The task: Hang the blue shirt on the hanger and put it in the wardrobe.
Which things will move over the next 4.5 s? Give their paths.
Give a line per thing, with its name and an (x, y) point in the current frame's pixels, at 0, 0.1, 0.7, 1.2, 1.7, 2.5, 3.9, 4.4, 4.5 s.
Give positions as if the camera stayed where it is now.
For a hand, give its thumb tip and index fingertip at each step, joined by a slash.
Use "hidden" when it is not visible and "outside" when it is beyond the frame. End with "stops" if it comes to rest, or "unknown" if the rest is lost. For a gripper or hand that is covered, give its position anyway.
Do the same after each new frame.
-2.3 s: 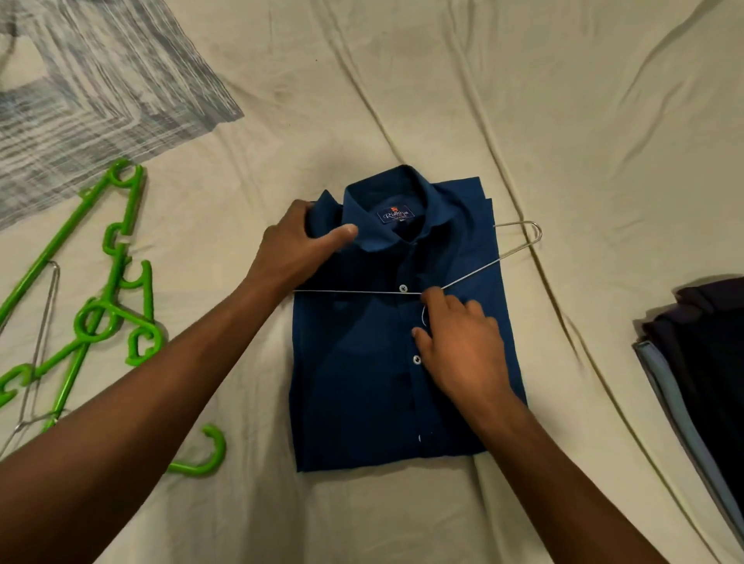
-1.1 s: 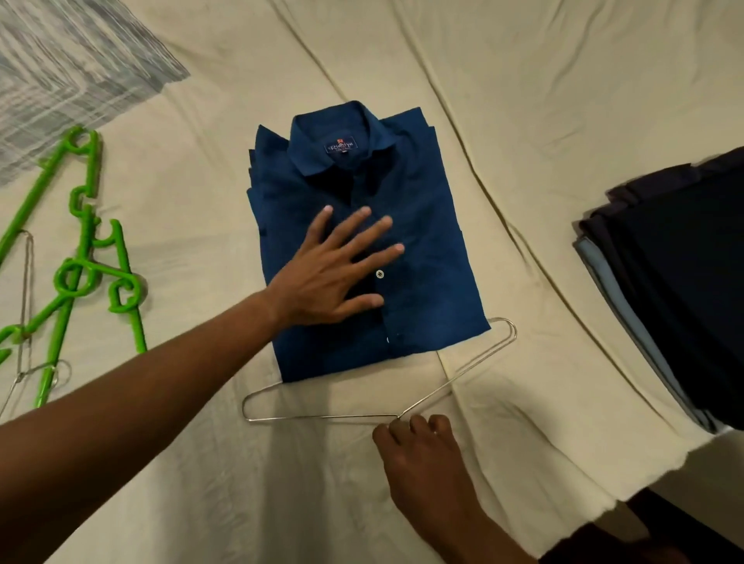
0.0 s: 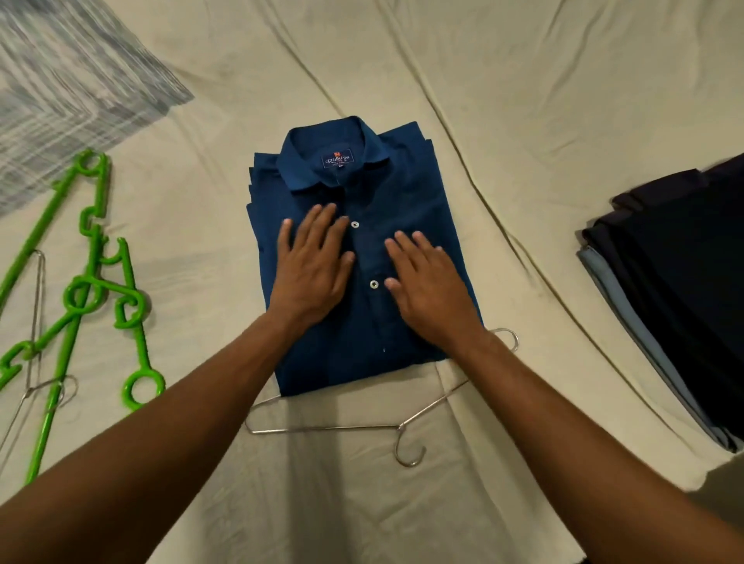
blue button-up shirt: (358, 258) (358, 258) (364, 262) (358, 251) (358, 251) (358, 251) outside hidden hidden
silver wire hanger: (392, 419) (392, 419) (392, 419) (392, 419) (392, 419) (384, 400) hidden hidden hidden
left hand: (348, 255)/(341, 226) (314, 256)/(304, 227) (259, 156)/(251, 164) (364, 286)/(356, 246) (370, 384)/(372, 324) (364, 376)/(394, 336) outside unknown
right hand: (394, 277)/(396, 245) (410, 256)/(416, 226) (419, 131)/(417, 134) (375, 272)/(381, 239) (448, 366)/(472, 362) (400, 430)/(402, 438) unknown

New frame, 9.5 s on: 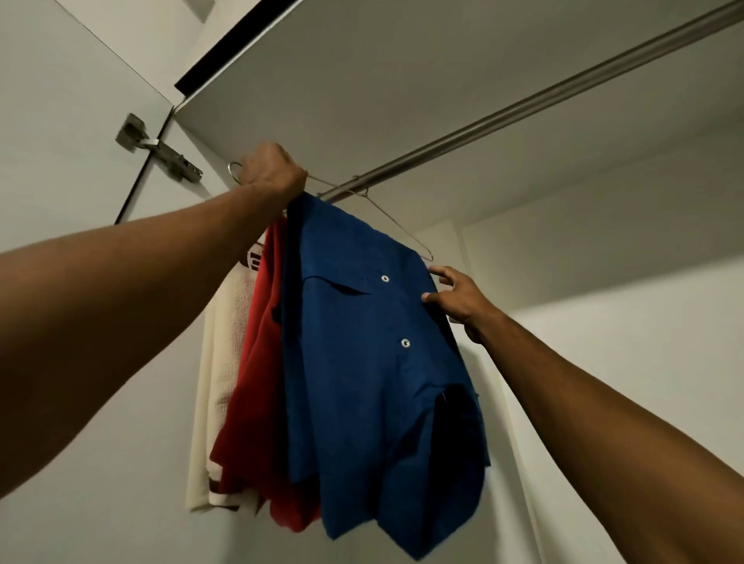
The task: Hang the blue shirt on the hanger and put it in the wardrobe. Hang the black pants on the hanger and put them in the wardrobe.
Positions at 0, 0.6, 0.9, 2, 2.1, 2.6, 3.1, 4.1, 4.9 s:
blue button-up shirt: (378, 366) (388, 347) (388, 347) hidden hidden hidden hidden hidden hidden
left hand: (299, 167)/(295, 171) (321, 255)/(296, 218) (306, 445)/(292, 364) unknown
right hand: (425, 297)/(427, 268) (436, 362)/(434, 332) (393, 424)/(390, 361) unknown

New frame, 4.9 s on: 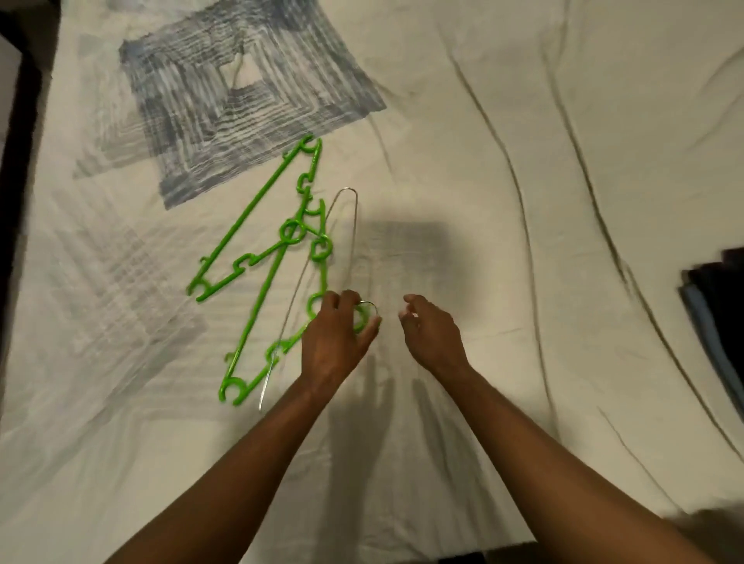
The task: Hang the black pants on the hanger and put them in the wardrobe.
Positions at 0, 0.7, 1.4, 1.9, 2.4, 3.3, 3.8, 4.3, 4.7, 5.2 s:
silver wire hanger: (312, 297) (507, 247) stops
folded black pants: (723, 320) (723, 320) outside outside outside outside (652, 277) (333, 300) (332, 344) (420, 420)
left hand: (377, 321)/(357, 306) (533, 286)/(523, 267) outside/(735, 334) outside/(729, 321) outside outside (609, 228)/(612, 213) (276, 336)/(263, 321) (255, 370)/(252, 366) (334, 390)/(336, 372)
right hand: (403, 309)/(404, 297) (677, 352)/(667, 342) outside outside outside outside outside/(733, 326) (380, 347)/(380, 320) (368, 409)/(372, 385) (393, 525)/(413, 492)

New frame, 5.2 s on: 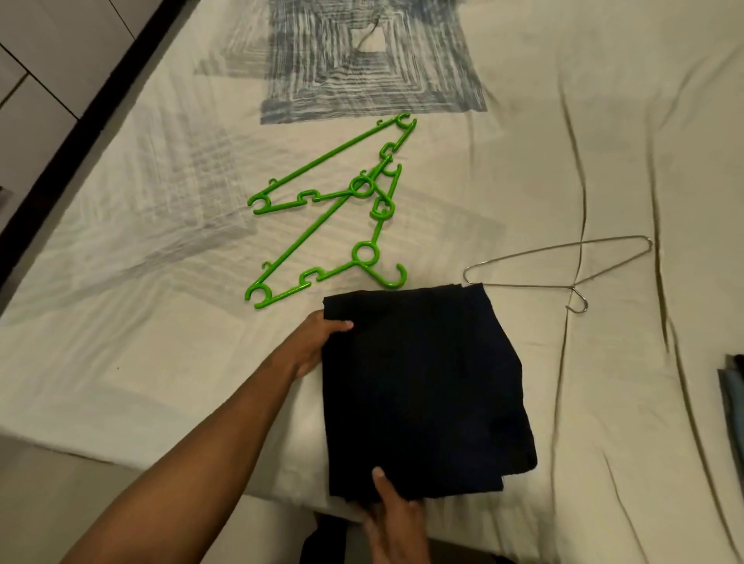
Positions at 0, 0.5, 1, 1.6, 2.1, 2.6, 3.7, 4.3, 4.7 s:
silver wire hanger: (565, 267) (565, 267) (565, 267) (565, 267) (565, 267) (561, 269) (586, 419) (340, 422) (331, 412)
folded black pants: (421, 393) (413, 381) (407, 375) (373, 352) (359, 334) (359, 327) stops
green plastic hanger: (345, 171) (346, 170) (343, 145) stops
green plastic hanger: (341, 241) (335, 210) (339, 178) stops
left hand: (354, 328)/(359, 315) (355, 254)/(360, 258) (346, 279)/(333, 272) (314, 283)/(312, 275) (318, 279)/(295, 249) (412, 329)/(391, 295) (344, 369)/(346, 358) (364, 361)/(364, 346) (358, 395)/(359, 394)
right hand: (364, 472)/(391, 455) (350, 440)/(342, 461) (332, 452)/(331, 496) (437, 327)/(446, 324) (516, 309)/(527, 312) (567, 311)/(575, 310) (589, 463)/(577, 465) (337, 461)/(314, 463) (314, 417)/(292, 409)

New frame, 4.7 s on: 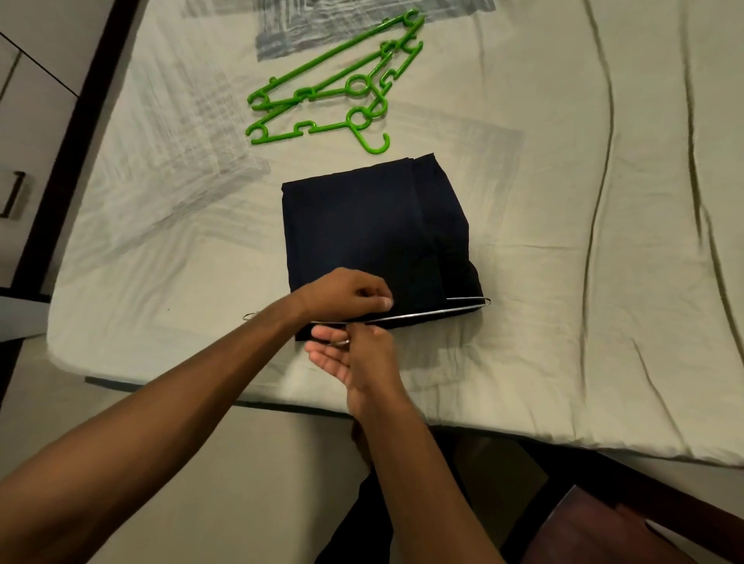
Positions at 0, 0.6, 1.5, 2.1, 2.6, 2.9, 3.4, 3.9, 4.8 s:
silver wire hanger: (366, 317) (358, 270) (352, 161) (351, 154) (319, 99) (261, 95) outside hidden hidden
folded black pants: (378, 242) (378, 245) (381, 266) (379, 264) (367, 213) (343, 212) (44, 292) hidden hidden
left hand: (389, 303)/(390, 305) (339, 226)/(347, 265) (357, 137)/(346, 140) (347, 130)/(335, 127) (311, 63)/(297, 59) (241, 55)/(229, 65) outside unknown
right hand: (351, 322)/(329, 317) (372, 284)/(363, 296) (405, 331)/(408, 337) (405, 340)/(403, 360) (462, 244)/(464, 248) (432, 157)/(469, 126) (184, 146)/(169, 131) unknown

